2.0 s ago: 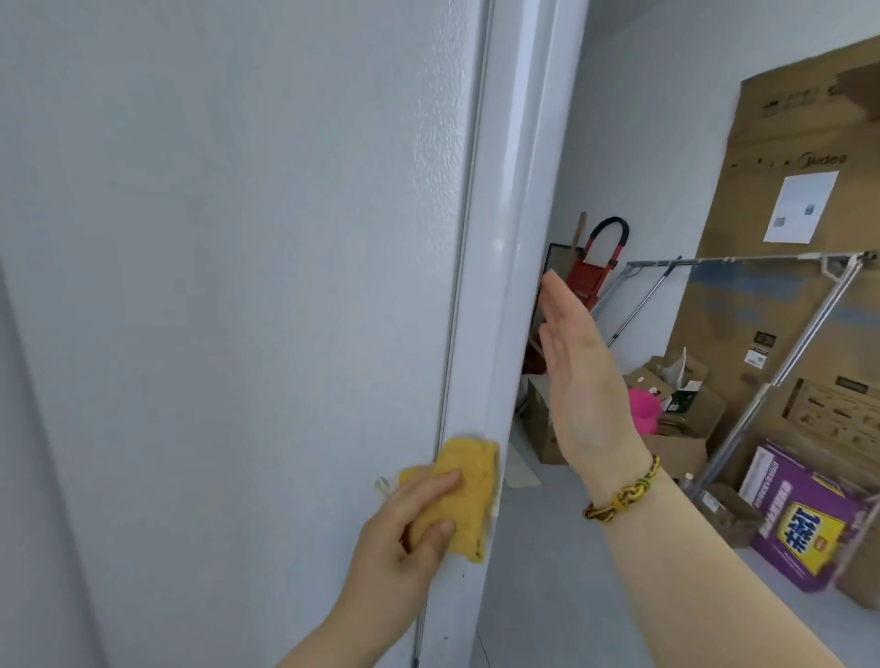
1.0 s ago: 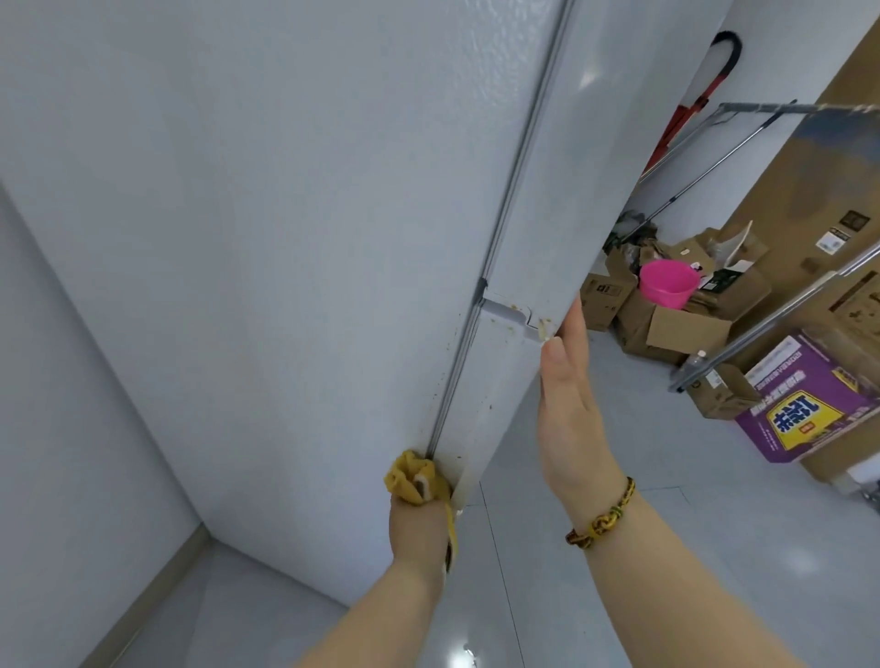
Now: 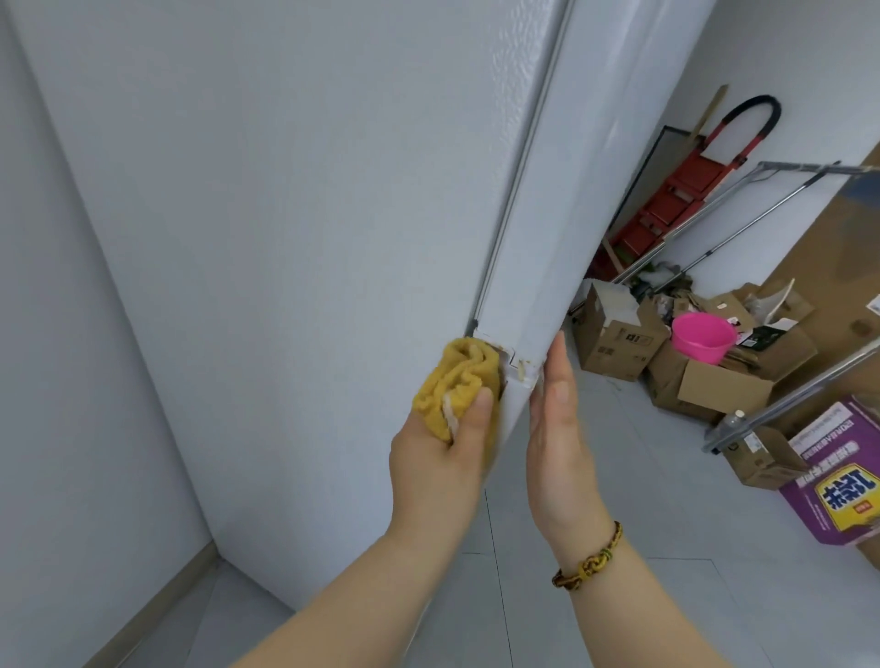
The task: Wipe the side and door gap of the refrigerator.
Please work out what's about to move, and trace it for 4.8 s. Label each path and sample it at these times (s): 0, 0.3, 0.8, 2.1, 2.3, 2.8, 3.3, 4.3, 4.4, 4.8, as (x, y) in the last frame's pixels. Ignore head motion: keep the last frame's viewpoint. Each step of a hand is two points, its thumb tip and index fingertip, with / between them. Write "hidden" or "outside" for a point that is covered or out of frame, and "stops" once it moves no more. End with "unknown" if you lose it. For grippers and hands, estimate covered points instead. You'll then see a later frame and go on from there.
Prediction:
yellow cleaning cloth: (461, 388) (498, 387) (498, 423) (474, 399) (460, 443) (466, 451) (441, 526) (355, 585) (358, 579) (415, 573)
left hand: (504, 388)/(494, 368) (515, 419)/(510, 339) (508, 461)/(534, 387) (522, 427)/(547, 375) (493, 474)/(523, 435) (499, 471)/(515, 437) (432, 561)/(466, 503) (353, 571)/(353, 553) (365, 571)/(361, 547) (428, 594)/(430, 562)
right hand: (549, 386)/(544, 324) (547, 389)/(547, 328) (551, 390)/(550, 328) (561, 382)/(535, 322) (575, 388)/(539, 324) (566, 392)/(539, 327) (553, 399)/(546, 341) (432, 598)/(449, 556) (421, 600)/(445, 551) (423, 599)/(445, 539)

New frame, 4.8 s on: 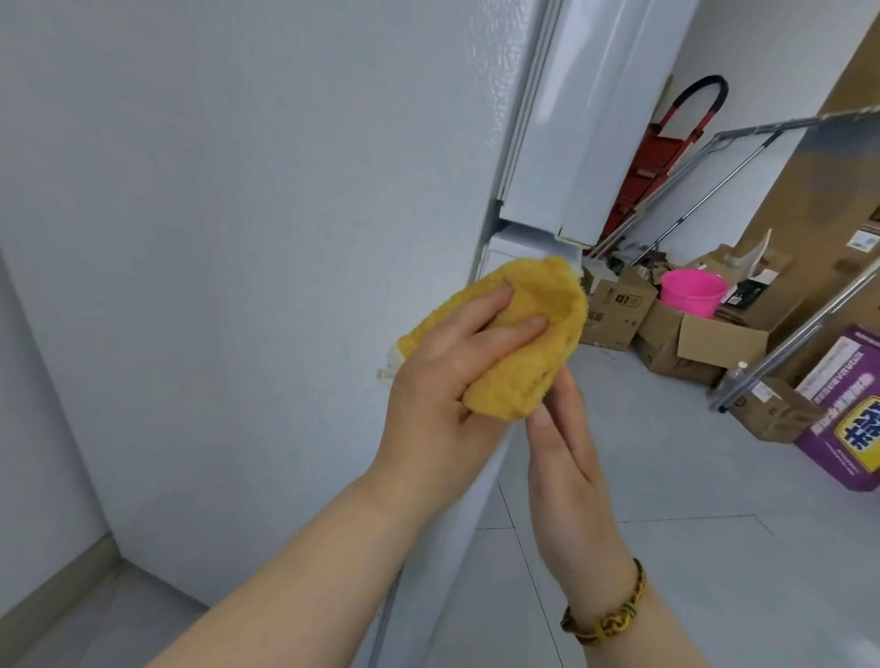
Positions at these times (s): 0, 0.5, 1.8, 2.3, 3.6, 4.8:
yellow cleaning cloth: (506, 337) (509, 381) (474, 449) (493, 483) outside (348, 254)
left hand: (540, 374)/(539, 302) (538, 407)/(556, 358) (506, 493)/(494, 412) (493, 456)/(487, 426) outside/(388, 667) (405, 315)/(409, 253)
right hand: (520, 406)/(531, 330) (616, 392)/(518, 338) (529, 429)/(538, 343) (595, 397)/(530, 337) (454, 581)/(462, 523) (486, 430)/(541, 360)

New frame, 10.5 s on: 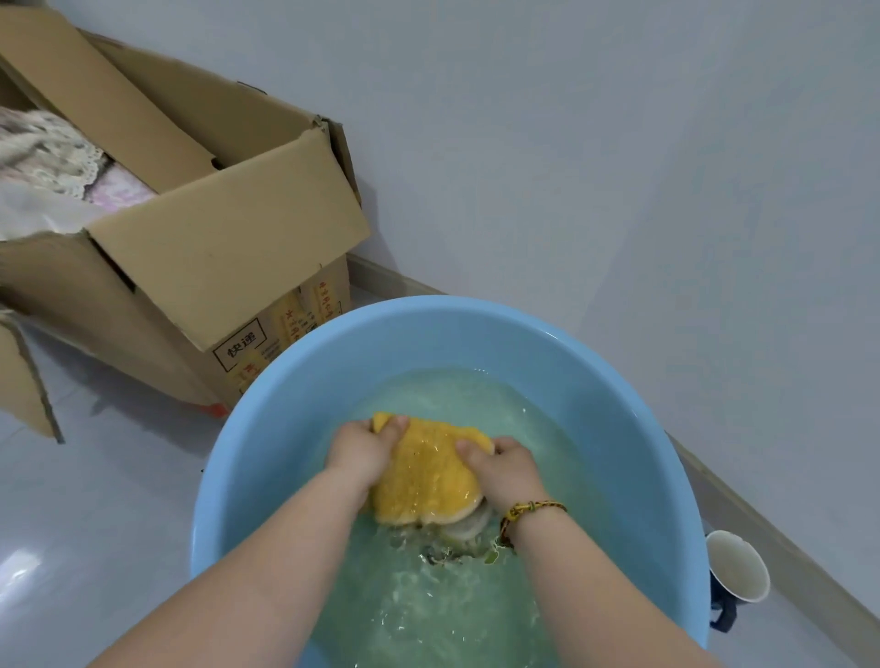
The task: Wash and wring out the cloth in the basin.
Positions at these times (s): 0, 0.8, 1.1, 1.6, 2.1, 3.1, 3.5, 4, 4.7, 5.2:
yellow cleaning cloth: (426, 472) (454, 442) (452, 453) (451, 432) (434, 481) (467, 431) (435, 433) (450, 437) (505, 408) (534, 455)
left hand: (404, 411)/(394, 431) (420, 345)/(459, 385) (449, 349)/(453, 379) (460, 334)/(461, 396) (399, 420)/(405, 400) (482, 466)/(437, 386) (433, 376)/(428, 375) (449, 411)/(459, 391) (508, 385)/(494, 369) (531, 381)/(546, 393)
right hand: (456, 438)/(462, 446) (395, 484)/(407, 430) (472, 456)/(476, 439) (399, 453)/(418, 413) (444, 449)/(448, 435) (510, 428)/(497, 401) (446, 424)/(447, 402) (399, 471)/(419, 452) (484, 421)/(517, 376) (539, 393)/(559, 422)

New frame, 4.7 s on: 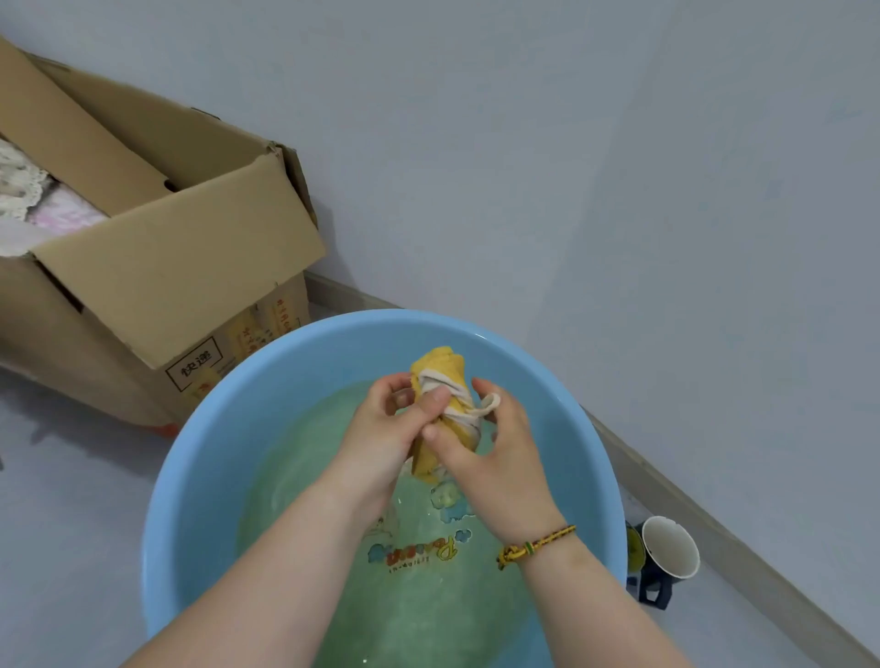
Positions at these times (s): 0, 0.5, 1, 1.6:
yellow cleaning cloth: (443, 406) (466, 446) (508, 429) (599, 596)
left hand: (445, 386)/(433, 373) (463, 381)/(474, 390) (481, 399)/(486, 397) (575, 532)/(531, 470)
right hand: (422, 419)/(453, 377) (471, 391)/(488, 415) (583, 370)/(576, 402) (647, 576)/(639, 564)

